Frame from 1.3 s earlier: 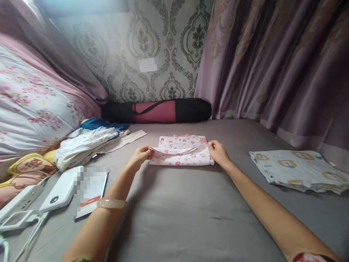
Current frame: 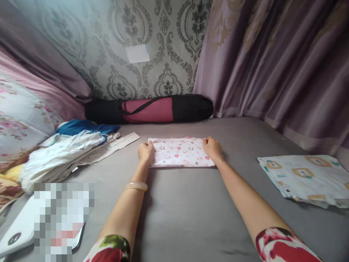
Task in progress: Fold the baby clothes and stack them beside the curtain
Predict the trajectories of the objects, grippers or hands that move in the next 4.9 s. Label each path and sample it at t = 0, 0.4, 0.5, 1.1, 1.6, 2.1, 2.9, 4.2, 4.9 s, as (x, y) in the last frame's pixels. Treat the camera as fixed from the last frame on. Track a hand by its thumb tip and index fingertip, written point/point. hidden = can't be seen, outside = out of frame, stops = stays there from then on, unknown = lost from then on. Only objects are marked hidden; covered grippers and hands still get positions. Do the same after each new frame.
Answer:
left hand: (150, 143)/(152, 147) (151, 146)/(150, 153) (152, 149)/(149, 154) (153, 158)/(153, 154) (155, 156)/(153, 153) (178, 149)/(177, 142) (177, 149)/(170, 142) (165, 145)/(160, 139) (166, 146)/(160, 141)
right hand: (205, 140)/(206, 142) (211, 141)/(210, 145) (211, 146)/(211, 148) (211, 159)/(211, 155) (210, 154)/(212, 153) (181, 149)/(179, 141) (182, 150)/(181, 142) (195, 145)/(198, 136) (194, 147)/(197, 140)

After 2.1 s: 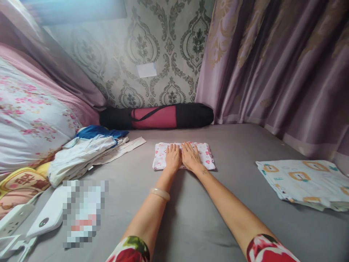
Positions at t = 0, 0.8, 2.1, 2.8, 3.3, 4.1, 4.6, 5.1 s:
left hand: (180, 152)/(180, 147) (180, 153)/(174, 146) (169, 149)/(164, 143) (169, 150)/(164, 145) (178, 154)/(174, 148) (181, 154)/(180, 148) (171, 150)/(173, 146) (171, 150)/(173, 147)
right hand: (183, 152)/(181, 145) (184, 153)/(184, 147) (196, 149)/(199, 141) (196, 151)/(198, 145) (188, 154)/(191, 147) (184, 154)/(184, 147) (175, 150)/(176, 143) (176, 148)/(177, 142)

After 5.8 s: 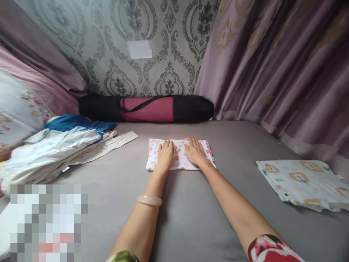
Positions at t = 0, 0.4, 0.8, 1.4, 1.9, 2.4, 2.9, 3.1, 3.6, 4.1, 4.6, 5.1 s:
white baby garment with pink print: (181, 155) (181, 155) (181, 155) (181, 155) (181, 155) (182, 155) (184, 155) (185, 155) (182, 155) (184, 155) (186, 152) (192, 143)
left hand: (175, 147)/(174, 143) (172, 147)/(171, 142) (166, 146)/(162, 143) (175, 150)/(172, 144) (182, 150)/(177, 144) (156, 146)/(152, 146) (167, 146)/(165, 140) (168, 146)/(166, 140) (167, 145)/(166, 142) (165, 147)/(165, 143) (162, 148)/(163, 142) (159, 138)/(159, 132)
right hand: (187, 145)/(192, 139) (196, 146)/(200, 140) (196, 147)/(199, 140) (180, 153)/(180, 144) (189, 150)/(190, 143) (209, 145)/(209, 145) (202, 143)/(205, 141) (201, 144)/(203, 143) (200, 142)/(201, 139) (202, 143)/(202, 140) (205, 143)/(206, 138) (219, 145)/(217, 137)

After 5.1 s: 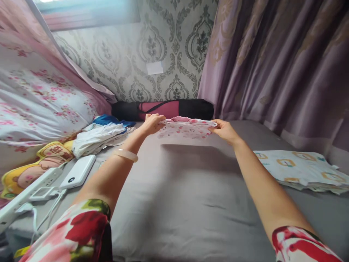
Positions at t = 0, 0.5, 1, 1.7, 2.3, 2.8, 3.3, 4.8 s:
white baby garment with pink print: (187, 128) (183, 158) stops
left hand: (165, 126)/(165, 123) (153, 167)/(165, 162) (148, 169)/(160, 165) (183, 154)/(183, 148) (181, 154)/(182, 149) (181, 157)/(182, 153) (176, 152)/(172, 147) (164, 148)/(164, 145)
right hand: (207, 130)/(207, 125) (216, 169)/(206, 167) (217, 164)/(210, 167) (185, 156)/(183, 148) (184, 156)/(183, 148) (184, 158)/(183, 151) (195, 153)/(197, 147) (194, 157)/(197, 150)

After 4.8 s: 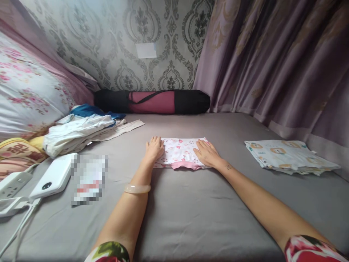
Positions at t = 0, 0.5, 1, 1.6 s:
left hand: (162, 142)/(161, 139) (158, 144)/(161, 136) (155, 141)/(157, 134) (155, 140)/(157, 134)
right hand: (195, 150)/(196, 143) (178, 148)/(179, 140) (167, 148)/(171, 141) (155, 152)/(156, 142)

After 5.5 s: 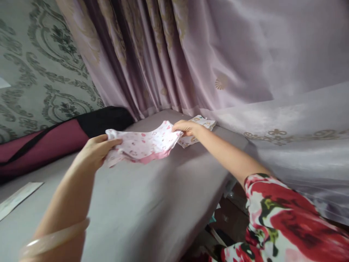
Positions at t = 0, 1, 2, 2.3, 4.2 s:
white baby garment with pink print: (143, 145) (194, 122) (192, 126) (190, 127) (169, 134)
left hand: (124, 140)/(120, 140) (182, 126)/(179, 127) (184, 132)/(181, 132) (187, 135)/(180, 133) (106, 172)/(110, 170)
right hand: (172, 133)/(171, 131) (207, 109)/(206, 108) (202, 115)/(203, 114) (196, 118)/(197, 118) (132, 160)/(132, 155)

